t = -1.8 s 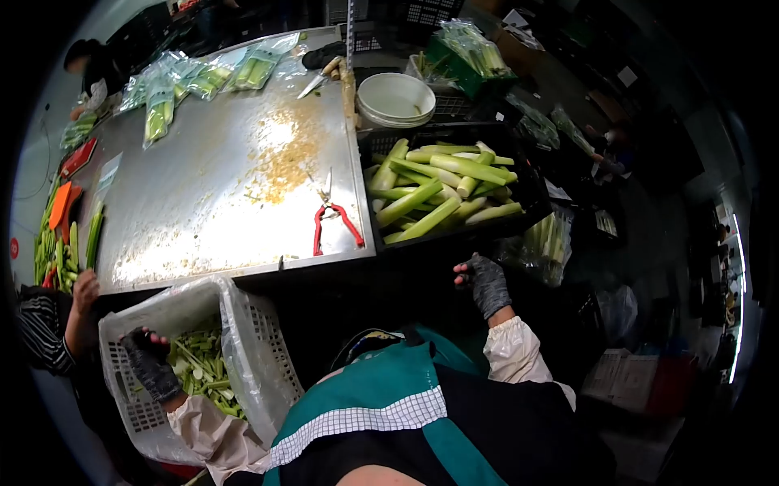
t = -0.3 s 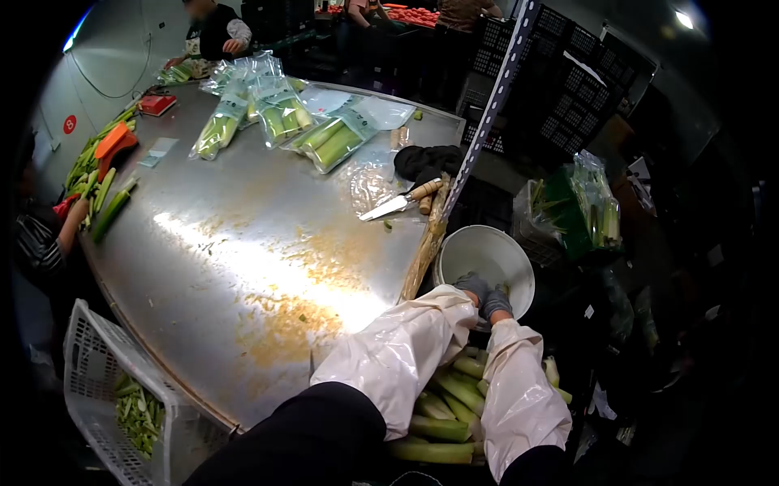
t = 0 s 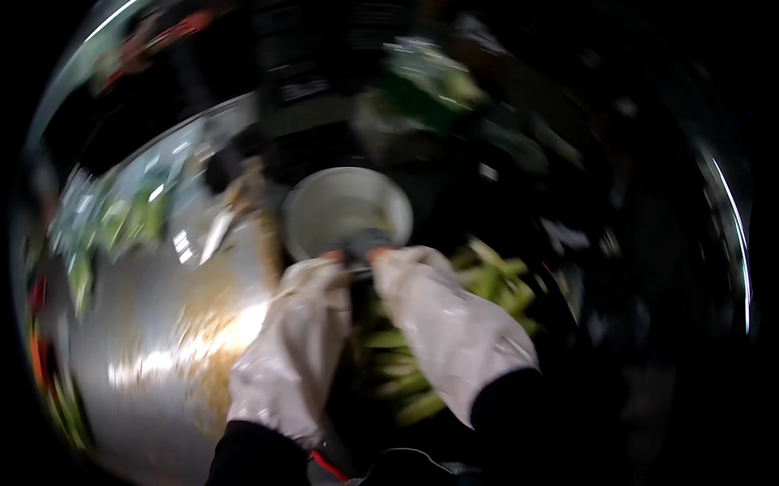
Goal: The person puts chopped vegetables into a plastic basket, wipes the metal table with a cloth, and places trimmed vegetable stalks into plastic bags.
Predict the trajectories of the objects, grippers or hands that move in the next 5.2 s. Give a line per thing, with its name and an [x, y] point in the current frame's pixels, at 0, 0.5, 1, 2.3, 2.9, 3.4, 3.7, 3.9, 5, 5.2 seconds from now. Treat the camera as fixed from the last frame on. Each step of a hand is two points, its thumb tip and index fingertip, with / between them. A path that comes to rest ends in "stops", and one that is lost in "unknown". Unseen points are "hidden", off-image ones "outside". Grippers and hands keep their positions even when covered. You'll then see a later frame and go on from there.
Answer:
black cloth: [226, 164] [226, 164] [226, 164] [226, 164] [226, 164] [200, 182] [216, 174] [222, 167] [206, 236] [201, 255]
left hand: [312, 237]/[309, 229] [288, 234]/[284, 227] [258, 236]/[266, 217] [290, 454]/[253, 458] outside outside [293, 480]/[273, 476] [283, 483]/[264, 478] outside outside
right hand: [299, 250]/[303, 244] [316, 238]/[320, 239] [534, 372]/[542, 362] [571, 334]/[569, 335] [255, 282]/[247, 260] [171, 189]/[178, 182] [185, 188]/[189, 156] [194, 196]/[194, 168] [145, 224]/[151, 207] [180, 282]/[166, 250]

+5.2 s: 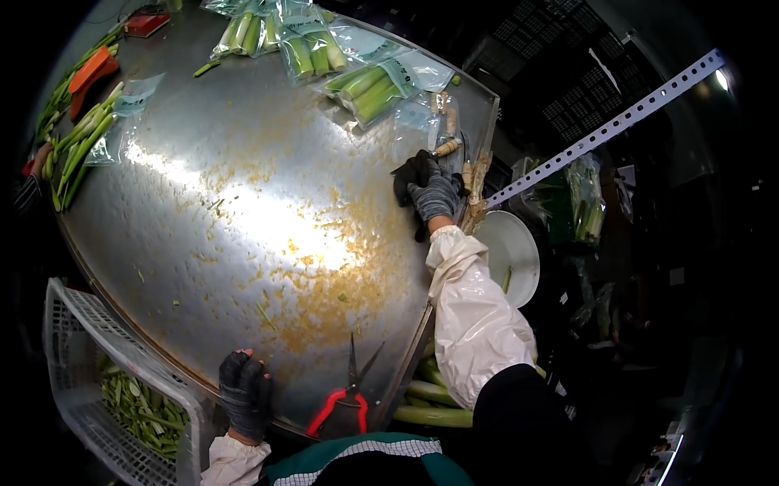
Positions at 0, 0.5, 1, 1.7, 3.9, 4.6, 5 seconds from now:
black cloth: [416, 179] [303, 290] [402, 134] [313, 212] stops
plastic bag of green stalks: [371, 91] [371, 91] [371, 91] [374, 91] [356, 68] [329, 48] [329, 49]
stack of empty plastic bags: [392, 56] [392, 56] [392, 56] [392, 56] [363, 40] [369, 53] [366, 57]
left hand: [262, 378]/[260, 366] [245, 375]/[244, 363] [145, 317]/[138, 297] [357, 121]/[373, 92] [374, 90]/[389, 86] [373, 73]/[381, 65] [368, 70]/[374, 62]
right hand: [414, 188]/[431, 158] [303, 284]/[297, 253] [402, 114]/[407, 114] [382, 112]/[377, 111] [402, 57]/[404, 54] [451, 66]/[464, 63] [437, 75]/[453, 71]

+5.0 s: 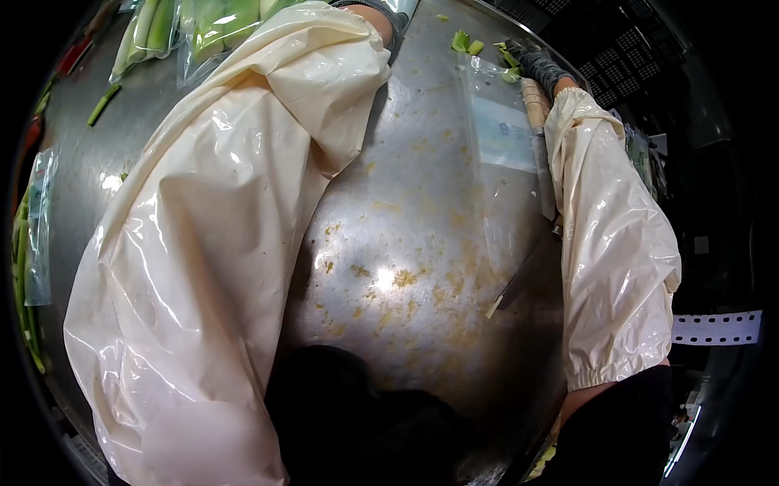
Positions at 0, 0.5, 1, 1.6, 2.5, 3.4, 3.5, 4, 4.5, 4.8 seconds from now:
black cloth: [353, 419] [353, 419] [353, 419] [353, 419] [353, 419] [353, 419] [353, 419] [302, 481] [565, 422] [560, 382]
plastic bag of green stalks: outside [315, 1] outside [331, 28] stops
stack of empty plastic bags: [402, 10] outside outside [457, 25] stops
empty clear plastic bag: [505, 146] [505, 146] [551, 102] [467, 200] stops
handful of green vegetable offcuts: [481, 51] [478, 45] hidden hidden [269, 389] outside hidden hidden hidden hidden
left hand: [418, 39]/[426, 20] [426, 35]/[428, 17] [420, 34]/[420, 21] [316, 92]/[365, 33] [294, 375]/[283, 303] outside unknown
right hand: [514, 46]/[531, 41] [475, 51]/[478, 37] [446, 54]/[448, 34] [340, 202]/[320, 189] [370, 163]/[355, 128] outside outside outside [587, 457]/[582, 433] [565, 417]/[562, 394]

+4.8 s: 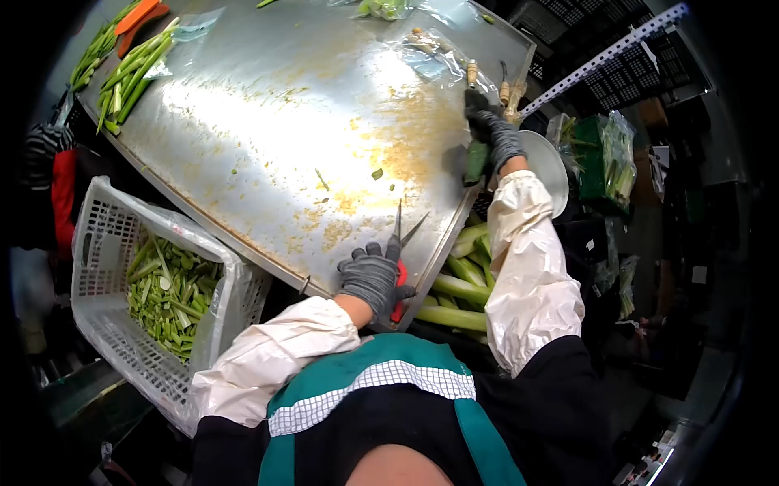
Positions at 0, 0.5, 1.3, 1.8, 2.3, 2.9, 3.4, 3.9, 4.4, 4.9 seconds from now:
black cloth: [477, 131] [448, 145] [319, 206] [387, 246] [342, 214] [289, 177] [414, 97] [245, 98] outside [237, 13]
red-handled scissors: [397, 261] [393, 253] [313, 177] [420, 173] [452, 173] [429, 172] stops
short green stalk piece: [265, 2] [265, 2] [265, 2] [265, 2] [265, 2] [265, 2] [265, 2] [265, 2] [265, 2] [229, 32]
left hand: [405, 288]/[386, 240] [395, 278]/[379, 230] [325, 177]/[287, 136] [427, 180]/[408, 145] [456, 147]/[434, 109] [141, 249]/[122, 238] [124, 290]/[104, 278] [123, 358]/[108, 360] [122, 365]/[134, 362] [113, 373]/[128, 354]
right hand: [468, 117]/[470, 117] [441, 158]/[462, 130] [318, 197]/[315, 171] [362, 273]/[369, 244] [386, 225]/[389, 204] [297, 190]/[295, 166] [405, 93]/[434, 90] [246, 82]/[246, 73] outside [237, 26]/[236, 17]

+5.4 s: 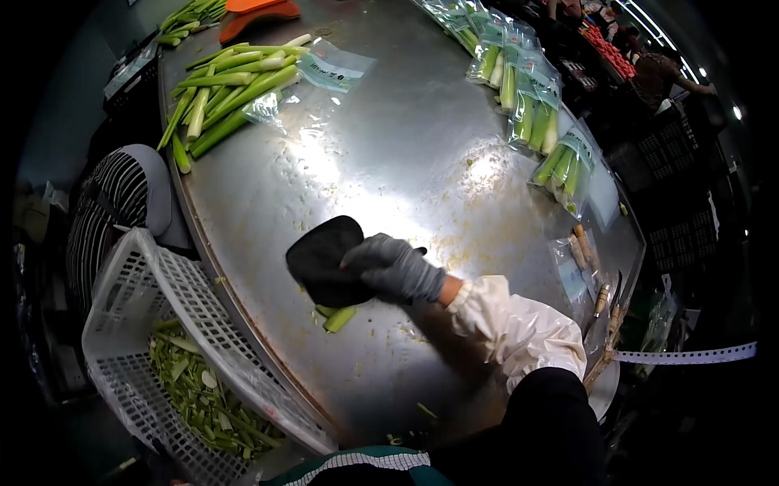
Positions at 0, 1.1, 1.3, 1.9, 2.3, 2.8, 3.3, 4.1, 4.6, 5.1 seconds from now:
black cloth: [332, 261] [370, 418] [475, 278] [406, 449] [498, 452] [426, 472] [465, 483] stops
short green stalk piece: [340, 318] [355, 366] [355, 366] [355, 366] [355, 366] [355, 366] [355, 366] [273, 357] hidden hidden
left hand: [155, 442]/[141, 433] [148, 431]/[130, 426] [147, 432]/[127, 425] [292, 434]/[290, 414] [348, 380]/[340, 360] [358, 393]/[351, 365] [371, 451]/[378, 396] [283, 455]/[278, 438] [306, 403]/[311, 391] [347, 392]/[352, 374]
right hand: [375, 265]/[360, 246] [416, 382]/[393, 352] [501, 261]/[491, 236] [445, 432]/[429, 410] [486, 453]/[495, 433] [445, 460]/[447, 437] outside/[465, 477] [297, 455]/[297, 436] [424, 469]/[429, 461] [384, 407]/[377, 403]

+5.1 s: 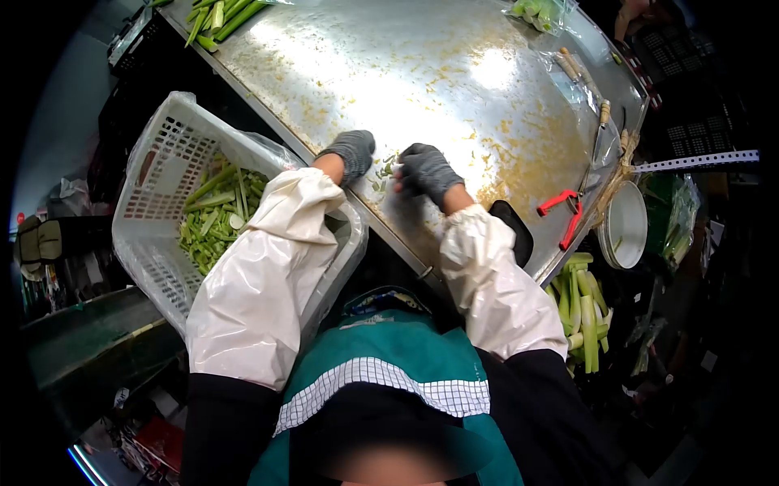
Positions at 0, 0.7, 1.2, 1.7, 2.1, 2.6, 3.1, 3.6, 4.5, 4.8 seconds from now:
left hand: [365, 167]/[369, 152] [290, 157]/[293, 141] [233, 204]/[233, 190] [182, 266]/[176, 256] [198, 269]/[194, 258] [197, 271]/[194, 264] [190, 280]/[184, 270] [188, 258]/[182, 247] [294, 216]/[289, 192] [461, 295]/[465, 279]
right hand: [400, 163]/[393, 164] [382, 179]/[377, 158] [367, 184]/[371, 176] [299, 208]/[298, 198] [379, 184]/[381, 176] [366, 153]/[364, 151] [371, 172]/[371, 155] [310, 185]/[306, 179] [465, 321]/[478, 296] [521, 384]/[521, 378]

